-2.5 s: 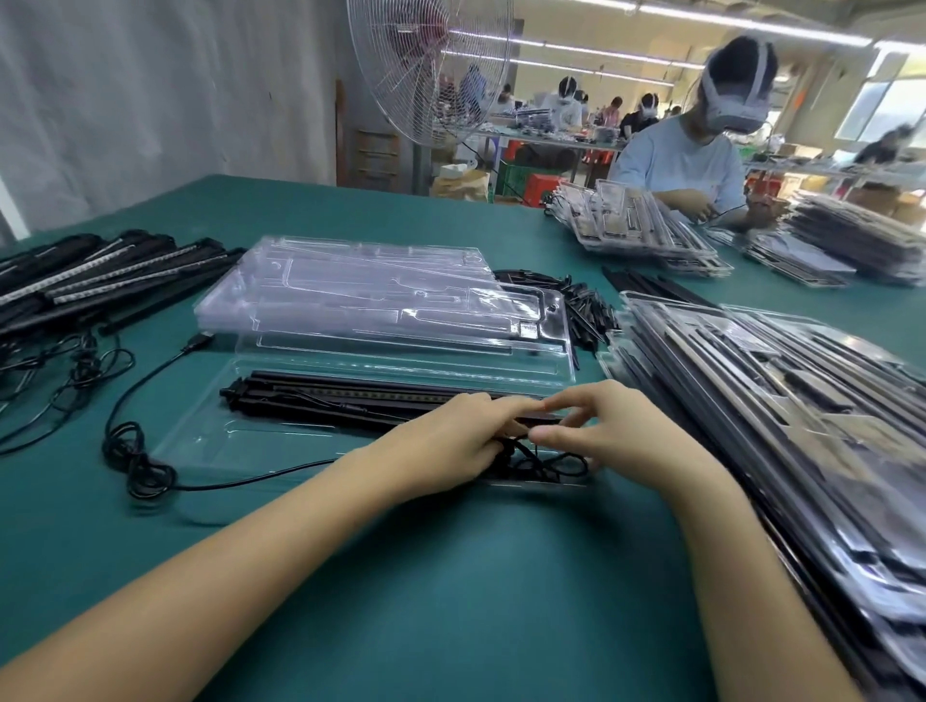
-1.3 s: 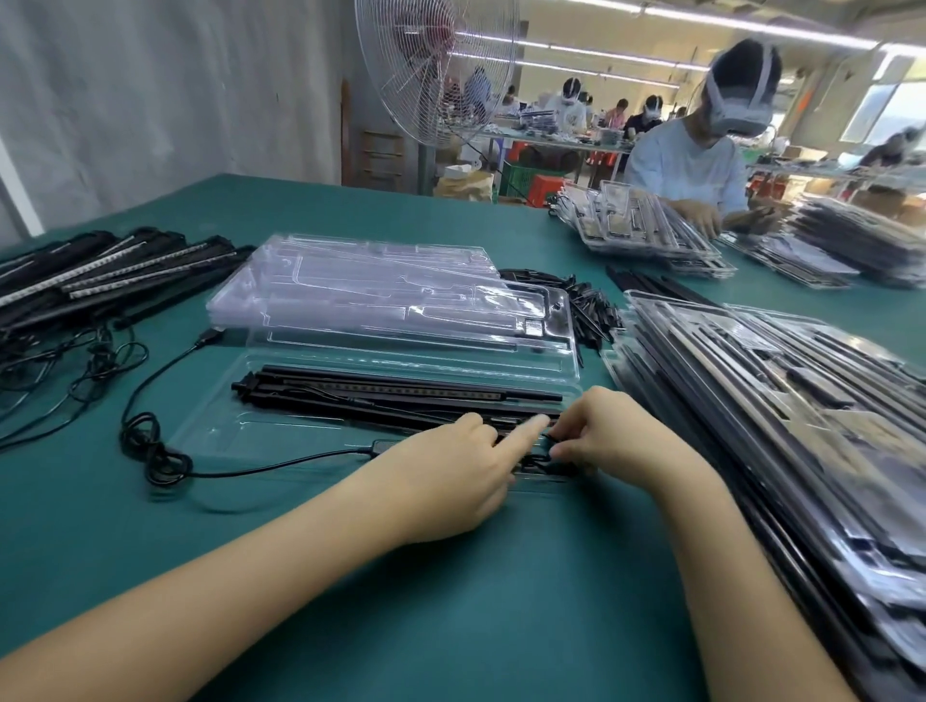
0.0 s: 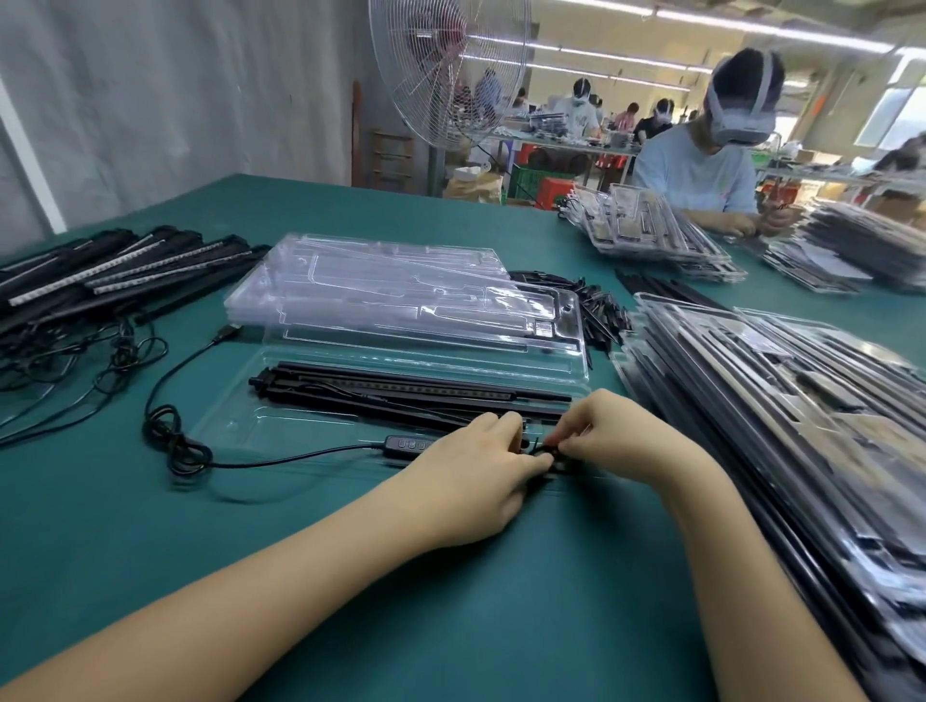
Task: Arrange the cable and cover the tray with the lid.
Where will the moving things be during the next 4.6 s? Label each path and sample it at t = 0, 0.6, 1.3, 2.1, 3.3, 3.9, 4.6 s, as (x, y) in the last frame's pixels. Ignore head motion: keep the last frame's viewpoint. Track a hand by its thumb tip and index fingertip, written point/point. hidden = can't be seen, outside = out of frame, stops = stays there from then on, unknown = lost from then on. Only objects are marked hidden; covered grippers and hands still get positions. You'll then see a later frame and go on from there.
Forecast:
clear plastic clamshell tray: (412, 408) (415, 406) (409, 395) (395, 403) (343, 387) (345, 384) (416, 353)
black LED bracket with cable: (412, 400) (410, 397) (408, 394) (381, 387) (342, 373) (345, 370) (414, 345)
left hand: (530, 476)/(556, 441) (559, 492)/(550, 439) (539, 484)/(541, 449) (533, 383)/(509, 429) (426, 438)/(425, 367) (421, 434)/(424, 361) (380, 395)/(382, 330)
right hand: (562, 440)/(539, 447) (602, 367)/(578, 371) (590, 328)/(584, 388) (524, 417)/(563, 388) (524, 406)/(521, 405) (522, 405)/(523, 413) (529, 349)/(501, 401)

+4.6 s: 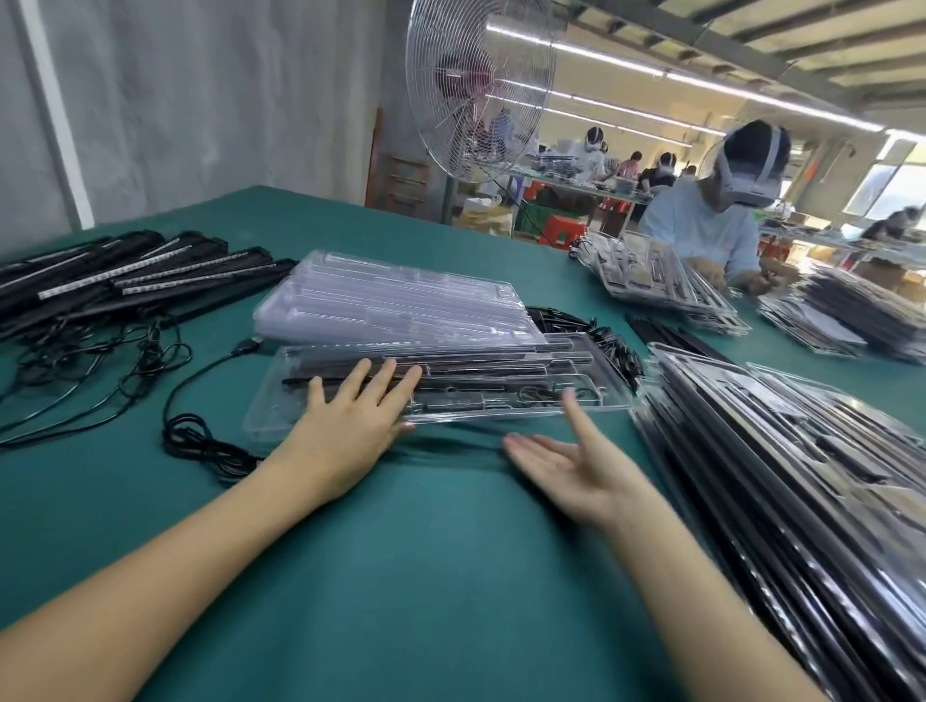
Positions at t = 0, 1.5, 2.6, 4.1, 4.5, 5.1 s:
clear plastic clamshell tray: (441, 384) (488, 356) (494, 374) (482, 380) (499, 374) (493, 373)
black LED bracket with cable: (441, 376) (485, 342) (492, 349) (469, 362) (485, 366) (485, 368)
left hand: (404, 423)/(411, 359) (498, 374)/(498, 377) (500, 393)/(494, 383) (445, 359)/(479, 376) (432, 367)/(443, 417) (301, 286)/(290, 350)
right hand: (556, 391)/(520, 438) (477, 376)/(486, 377) (482, 391)/(494, 386) (486, 397)/(488, 396) (513, 393)/(518, 393) (509, 397)/(512, 396)

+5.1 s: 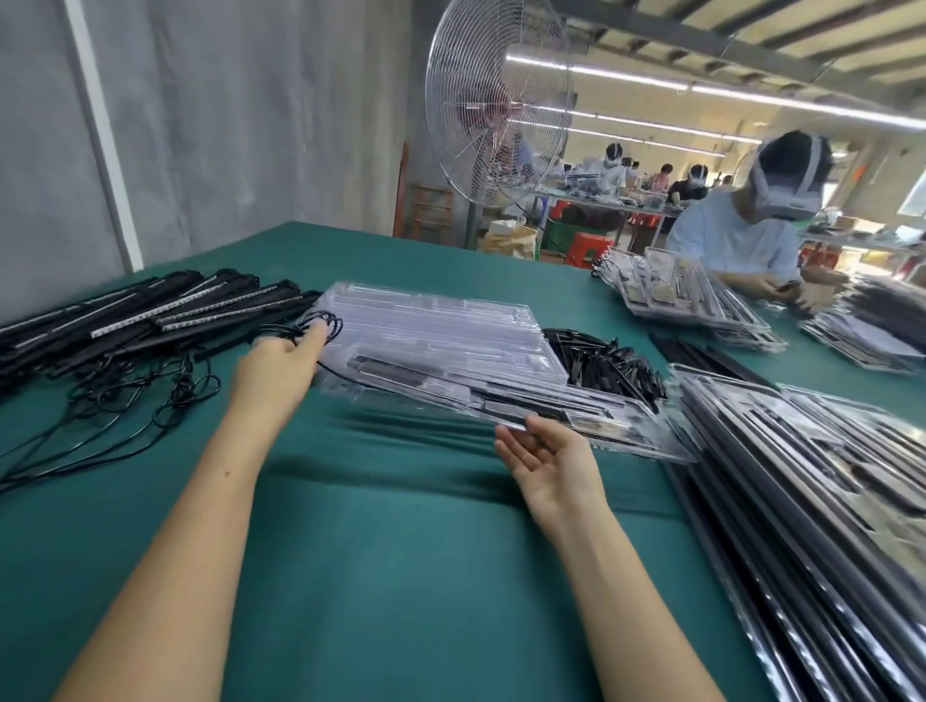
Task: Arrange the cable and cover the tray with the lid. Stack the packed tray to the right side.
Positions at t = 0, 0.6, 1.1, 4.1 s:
clear plastic clamshell tray: (499, 398) (519, 386) (520, 371) (813, 456)
black LED bracket with cable: (492, 394) (514, 374) (521, 363) hidden
left hand: (316, 319)/(306, 379) (315, 333)/(314, 372) (310, 347)/(322, 443) (599, 364)/(576, 390)
right hand: (516, 422)/(518, 421) (533, 410)/(539, 409) (563, 384)/(561, 391) (558, 420)/(549, 420)

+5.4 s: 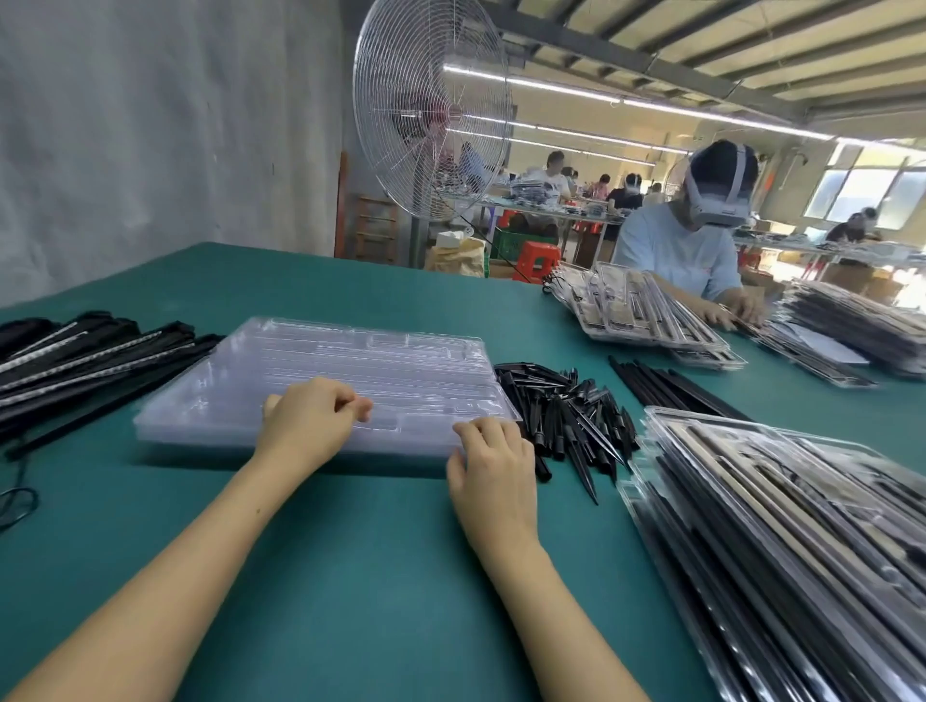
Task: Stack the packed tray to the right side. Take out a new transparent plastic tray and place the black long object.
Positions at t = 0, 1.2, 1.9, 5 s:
clear plastic clamshell tray: (340, 376) (335, 340) (368, 366) hidden
left hand: (362, 390)/(364, 418) (343, 322)/(343, 319) (407, 365)/(406, 344) unknown
right hand: (457, 472)/(458, 448) (397, 419)/(430, 364) (428, 368)/(437, 364) unknown

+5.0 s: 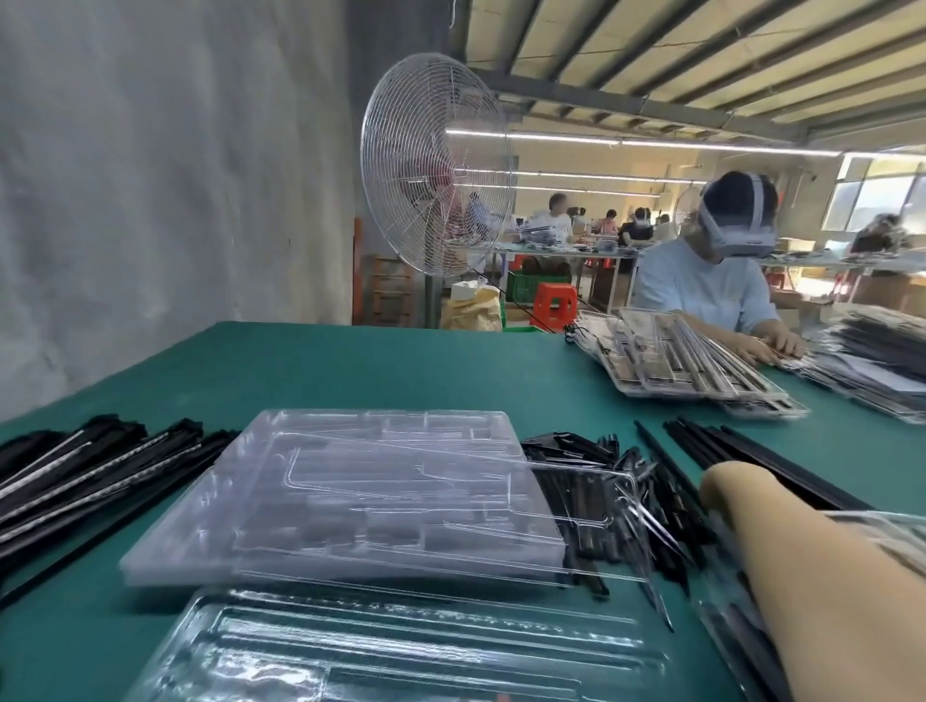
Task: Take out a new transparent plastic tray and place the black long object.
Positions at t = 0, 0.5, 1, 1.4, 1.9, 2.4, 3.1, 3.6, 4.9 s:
clear plastic clamshell tray: hidden hidden (401, 691) outside outside outside outside outside outside
black pointed stake: hidden hidden hidden hidden hidden hidden hidden (645, 554) outside

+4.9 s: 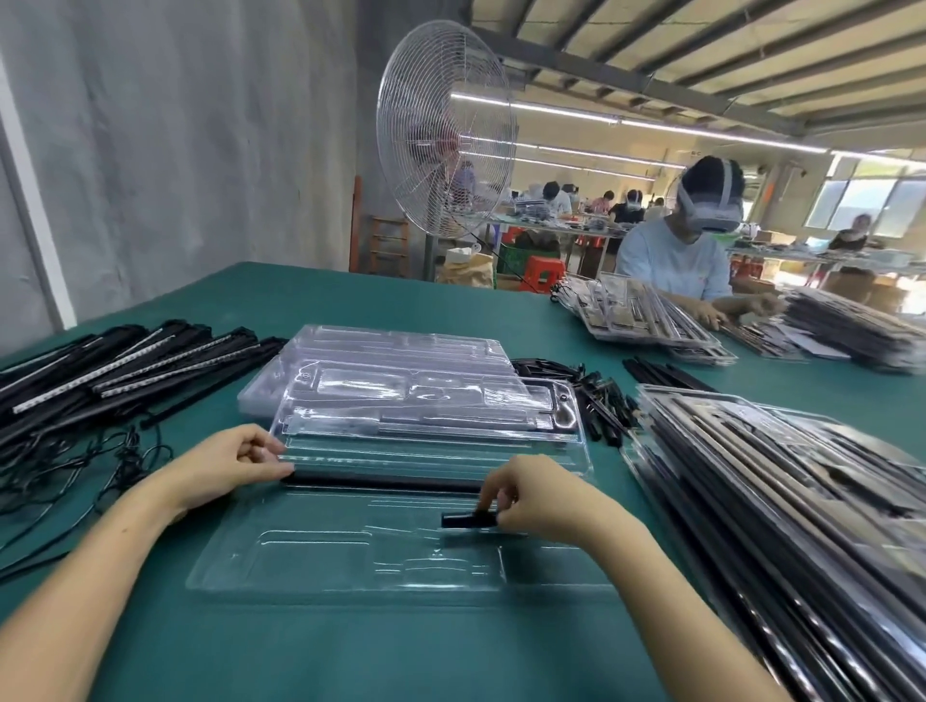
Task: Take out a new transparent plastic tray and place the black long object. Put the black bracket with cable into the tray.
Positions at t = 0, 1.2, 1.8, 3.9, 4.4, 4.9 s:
clear plastic clamshell tray: (420, 489) (436, 494) stops
black pointed stake: (485, 520) (502, 532) stops
black LED bracket with cable: (152, 394) (152, 394) (111, 403) hidden outside (631, 117)
left hand: (291, 474)/(284, 456) (311, 466)/(300, 451) (127, 429)/(106, 425) (298, 367)/(243, 251) (405, 157)/(410, 249) (596, 410)/(596, 457)
right hand: (506, 508)/(471, 514) (535, 526)/(531, 523) (525, 546)/(534, 527) unknown

